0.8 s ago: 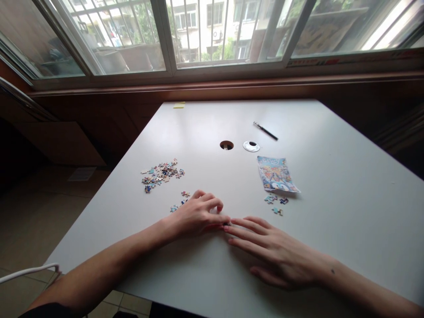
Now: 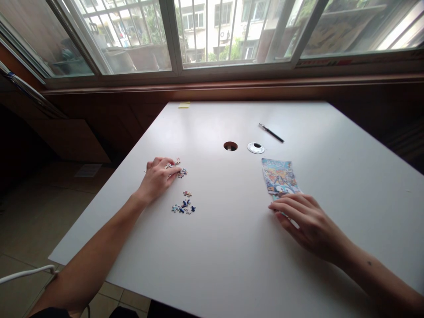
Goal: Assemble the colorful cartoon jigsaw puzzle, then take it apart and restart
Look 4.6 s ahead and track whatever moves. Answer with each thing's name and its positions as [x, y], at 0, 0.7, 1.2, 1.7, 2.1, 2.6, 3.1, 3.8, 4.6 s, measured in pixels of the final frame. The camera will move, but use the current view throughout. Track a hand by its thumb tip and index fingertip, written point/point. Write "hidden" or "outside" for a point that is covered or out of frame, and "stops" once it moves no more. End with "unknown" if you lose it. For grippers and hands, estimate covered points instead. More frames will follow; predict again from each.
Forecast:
blue-gray patterned puzzle piece: hidden [176, 164] [201, 187] [228, 221] [242, 216] [267, 209] hidden hidden hidden
reddish patterned puzzle piece: hidden hidden hidden [181, 176] [181, 176] [180, 184] [179, 192] [177, 198] [177, 198]
small multicolored puzzle piece: hidden hidden hidden [185, 171] [185, 171] [185, 171] [185, 171] [182, 175] [184, 192]
left hand: [176, 172]/[181, 170] [178, 169]/[178, 163] [198, 191]/[198, 190] [222, 223]/[225, 221] [208, 205]/[213, 203] [181, 178]/[182, 177] [180, 189]/[178, 191] [181, 177]/[186, 175] [178, 172]/[178, 172]
right hand: [280, 216]/[272, 210] [279, 217]/[271, 210] [279, 217]/[269, 212] [261, 237]/[250, 229] [263, 244]/[249, 232] [276, 221]/[269, 217] stops

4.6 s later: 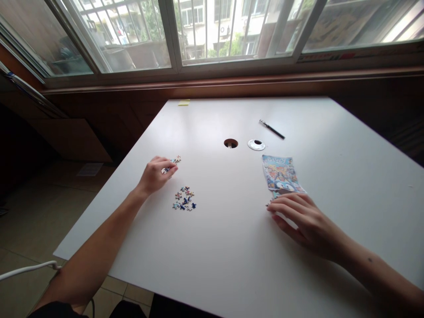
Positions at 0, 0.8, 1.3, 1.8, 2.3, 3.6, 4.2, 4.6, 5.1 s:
brown multicolored puzzle piece: hidden hidden hidden hidden [172, 160] [236, 215] [262, 206] [268, 203] [268, 203]
left hand: [179, 170]/[179, 170] [172, 163]/[173, 165] [176, 167]/[176, 168] [173, 170]/[173, 168] [172, 161]/[172, 157] [217, 228]/[234, 223] [161, 167]/[163, 168] [168, 178]/[168, 178] [182, 175]/[183, 176]

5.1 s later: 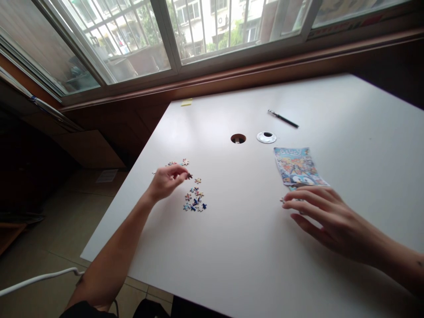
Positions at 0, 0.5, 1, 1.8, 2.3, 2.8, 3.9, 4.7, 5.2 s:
pink and purple puzzle piece: [189, 176] [237, 222] [268, 210] [280, 202] [281, 202] [279, 201] hidden hidden hidden
blue and purple puzzle piece: hidden hidden hidden [160, 185] [166, 174] [214, 204] [280, 203] hidden hidden
dark blue puzzle piece: hidden hidden hidden hidden hidden hidden [163, 190] [183, 203] [183, 203]
left hand: [188, 176]/[190, 177] [237, 218]/[234, 216] [178, 182]/[178, 184] [163, 188]/[161, 187] [169, 175]/[170, 173] [209, 203]/[214, 203] [164, 193]/[163, 192] [168, 180]/[164, 181] [166, 175]/[164, 180]
right hand: [296, 217]/[285, 211] [278, 252]/[260, 239] [285, 231]/[272, 221] [291, 214]/[284, 209] [292, 214]/[284, 209] [291, 214]/[285, 210] stops

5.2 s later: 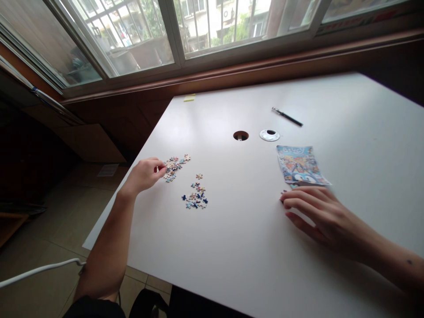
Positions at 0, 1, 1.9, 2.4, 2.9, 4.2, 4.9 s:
turquoise puzzle piece: [164, 168] [236, 223] [280, 206] stops
light blue puzzle piece: hidden hidden [170, 174] [179, 203] stops
pale blue patterned puzzle piece: hidden hidden hidden hidden [178, 185] [187, 189] [187, 189]
pale multicolored puzzle piece: hidden hidden hidden hidden hidden [167, 176] [175, 192]
left hand: [168, 170]/[165, 175] [232, 223]/[233, 224] [173, 175]/[172, 178] [177, 187]/[170, 184] [176, 183]/[177, 184] [167, 179]/[165, 179] [175, 193]/[172, 194]

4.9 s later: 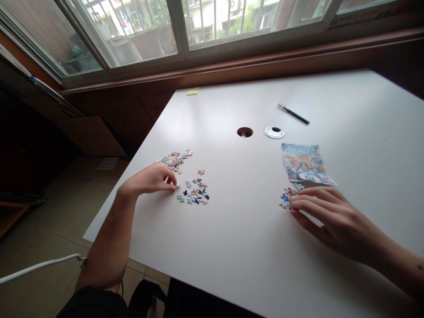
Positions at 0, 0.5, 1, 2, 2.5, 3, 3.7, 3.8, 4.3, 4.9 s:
left hand: [177, 188]/[173, 188] [171, 180]/[170, 183] [178, 193]/[170, 187] [194, 187]/[195, 184] [182, 179]/[184, 180] [201, 188]/[204, 188] [188, 197]/[197, 201] [189, 196]/[197, 199] [205, 200]/[205, 175] [165, 165]/[164, 165]

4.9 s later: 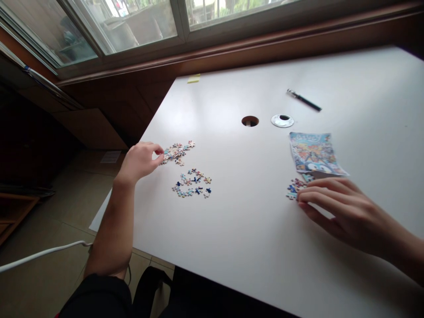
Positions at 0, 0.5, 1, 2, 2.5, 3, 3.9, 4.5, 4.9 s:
navy patterned puzzle piece: hidden hidden [162, 156] [182, 168] [178, 183] stops
green multicolored puzzle piece: hidden hidden hidden hidden hidden [162, 161] [234, 207] [240, 205] [265, 207]
left hand: [166, 157]/[165, 157] [164, 164]/[162, 164] [164, 162]/[167, 153] [182, 170]/[182, 169] [177, 182]/[179, 184] [162, 164]/[160, 161] [230, 210]/[233, 214] [229, 212]/[236, 214] [193, 165]/[196, 167]
right hand: [304, 205]/[302, 203] [305, 205]/[302, 204] [304, 205]/[302, 204] [304, 204]/[302, 203] [304, 205]/[302, 203] [304, 205]/[301, 203] [303, 205]/[301, 203] [296, 217]/[289, 213] [288, 231]/[272, 218]

